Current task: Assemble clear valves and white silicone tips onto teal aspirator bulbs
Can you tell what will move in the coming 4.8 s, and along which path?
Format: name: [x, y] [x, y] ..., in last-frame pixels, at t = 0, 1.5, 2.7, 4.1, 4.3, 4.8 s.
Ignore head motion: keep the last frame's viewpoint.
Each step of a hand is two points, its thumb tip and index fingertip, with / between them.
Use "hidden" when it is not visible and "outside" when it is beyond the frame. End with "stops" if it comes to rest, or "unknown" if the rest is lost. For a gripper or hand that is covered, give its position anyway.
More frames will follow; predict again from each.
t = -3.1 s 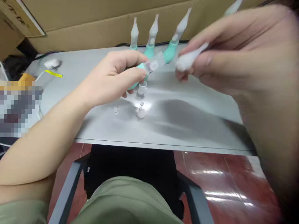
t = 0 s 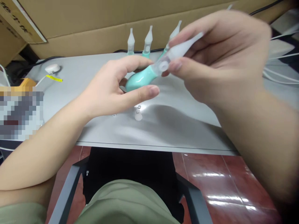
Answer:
teal bulb with clear connector: [144, 77] [166, 62] stops
white silicone tip: [183, 48] [179, 42] stops
white silicone tip: [138, 116] [138, 116] [147, 99] [140, 74] [141, 78] [148, 76]
small clear valve: hidden hidden [138, 111] [149, 92] [150, 90] [155, 73]
left hand: [157, 85]/[157, 76] [146, 76]/[135, 72] [149, 105]/[149, 89] [136, 87]/[138, 76] [134, 87]/[140, 78] [147, 82]/[143, 81]
right hand: [162, 64]/[166, 47] [195, 46]/[200, 7] [139, 100]/[148, 97] [143, 95]/[150, 95] [142, 91]/[152, 86] [155, 73]/[156, 72]

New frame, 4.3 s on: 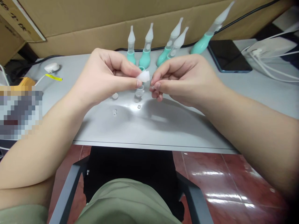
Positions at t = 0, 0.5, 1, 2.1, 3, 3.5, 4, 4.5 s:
white silicone tip: [143, 77] [150, 74] [150, 74] [149, 75] [154, 83] [153, 85] [153, 90] [155, 91]
small clear valve: [152, 88] [158, 71] [158, 71] [156, 74] [161, 83] [160, 85] [161, 87] [161, 90]
left hand: [136, 85]/[142, 77] [149, 80]/[145, 79] [160, 85]/[144, 79] [156, 83]/[142, 78] [165, 95]/[148, 86] [163, 98]/[144, 88] [154, 98]/[145, 92] [158, 99]/[146, 91]
right hand: [144, 90]/[154, 84] [157, 71]/[159, 70] [158, 72]/[160, 69] [152, 73]/[153, 76] [150, 92]/[162, 79] [149, 94]/[164, 82] [149, 104]/[167, 85] [154, 100]/[158, 82]

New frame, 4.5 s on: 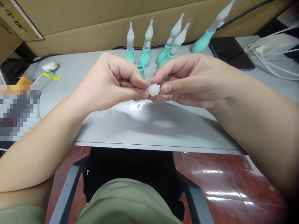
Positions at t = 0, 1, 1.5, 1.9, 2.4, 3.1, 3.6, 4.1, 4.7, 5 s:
white silicone tip: [152, 90] [150, 86] [148, 82] [143, 95] [139, 113] stops
small clear valve: [139, 106] [139, 106] [139, 106] [139, 106] [140, 106] [142, 106] [158, 67] [155, 69] [154, 69] [154, 72]
clear plastic valve connector: [136, 96] [136, 96] [136, 96] [136, 96] [136, 96] [140, 94] [144, 79] [147, 74] stops
left hand: [155, 99]/[143, 90] [151, 89]/[143, 91] [144, 90]/[144, 84] [149, 100]/[143, 95] [132, 111]/[140, 118] [128, 92]/[141, 93] [165, 77]/[151, 71] [152, 78]/[148, 55] [145, 73]/[152, 52] [148, 75]/[151, 60]
right hand: [151, 99]/[155, 81] [143, 95]/[152, 82] [145, 81]/[150, 74] [136, 100]/[146, 93] [146, 106]/[139, 114] [146, 106]/[149, 108] [144, 76]/[159, 66] [143, 76]/[156, 68] [144, 74]/[159, 68] [144, 78]/[160, 70]

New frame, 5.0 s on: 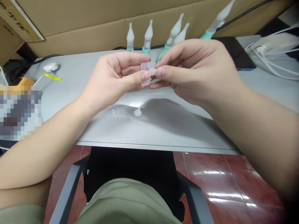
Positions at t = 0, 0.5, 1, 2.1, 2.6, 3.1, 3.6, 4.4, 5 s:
small clear valve: [153, 72] [152, 76] [152, 75] [152, 80] [156, 74] [154, 76] [153, 74] hidden hidden
clear plastic valve connector: [146, 73] [146, 77] [146, 77] [147, 80] [148, 76] [147, 78] [147, 77] [147, 72] [147, 74]
left hand: [147, 75]/[150, 60] [147, 78]/[147, 65] [152, 78]/[148, 66] [158, 82]/[148, 75] [157, 77]/[153, 65] [157, 77]/[148, 70] [161, 71]/[153, 65] [145, 80]/[147, 77] [153, 77]/[153, 77]
right hand: [143, 77]/[159, 70] [143, 77]/[155, 73] [142, 82]/[156, 72] [145, 83]/[157, 77] [146, 77]/[157, 72] [150, 77]/[158, 74] [153, 74]/[156, 72] [132, 83]/[153, 72] [140, 82]/[153, 64]

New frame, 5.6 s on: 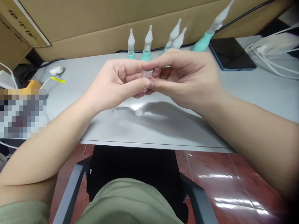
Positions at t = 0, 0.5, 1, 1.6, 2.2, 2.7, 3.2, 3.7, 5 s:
clear plastic valve connector: [147, 78] [144, 80] [147, 74] [139, 97] [139, 98] [139, 98] [139, 98] [146, 82] [153, 69]
teal aspirator bulb: hidden [137, 79] [137, 79] [137, 79] [137, 79] [147, 66] [138, 76] [133, 76] [130, 78]
left hand: [149, 84]/[152, 78] [146, 82]/[152, 42] [143, 57]/[142, 50] [132, 65]/[133, 67] [136, 72]/[134, 77] [137, 68]/[139, 62] [136, 79]/[141, 79] [133, 78]/[135, 79] [142, 77]/[143, 82]
right hand: [135, 86]/[144, 66] [135, 88]/[142, 82] [135, 81]/[150, 72] [141, 100]/[135, 96] [136, 79]/[136, 65] [139, 70]/[147, 59] [138, 78]/[148, 64] [138, 90]/[140, 82] [147, 76]/[154, 67]

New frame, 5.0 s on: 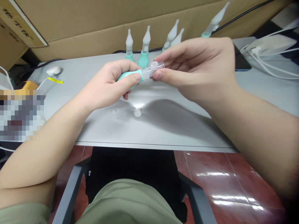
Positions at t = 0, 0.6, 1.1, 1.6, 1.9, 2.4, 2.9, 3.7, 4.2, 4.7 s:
white silicone tip: [137, 113] [137, 113] [137, 113] [137, 113] [137, 113] [137, 113] [137, 113] [139, 113] [165, 62] [162, 67]
clear plastic valve connector: [153, 69] [152, 71] [152, 73] [151, 74] [150, 74] [151, 74] [151, 75] [141, 67] [147, 79] [148, 76]
teal aspirator bulb: [129, 78] [129, 77] [129, 77] [129, 77] [128, 77] [130, 78] [133, 93] [131, 88] [129, 94] [131, 93]
left hand: [141, 77]/[142, 82] [148, 76]/[140, 78] [161, 75]/[141, 79] [160, 76]/[143, 78] [158, 74]/[142, 76] [163, 76]/[144, 81] [157, 81]/[145, 81] [151, 74]/[141, 79] [145, 92]/[144, 91] [146, 87]/[150, 85]
right hand: [146, 76]/[153, 67] [145, 79]/[149, 65] [144, 80]/[149, 72] [142, 82]/[148, 72] [141, 82]/[147, 70] [143, 85]/[150, 73] [141, 86]/[148, 70] [140, 117]/[139, 117] [150, 72]/[161, 60] [151, 77]/[158, 64]

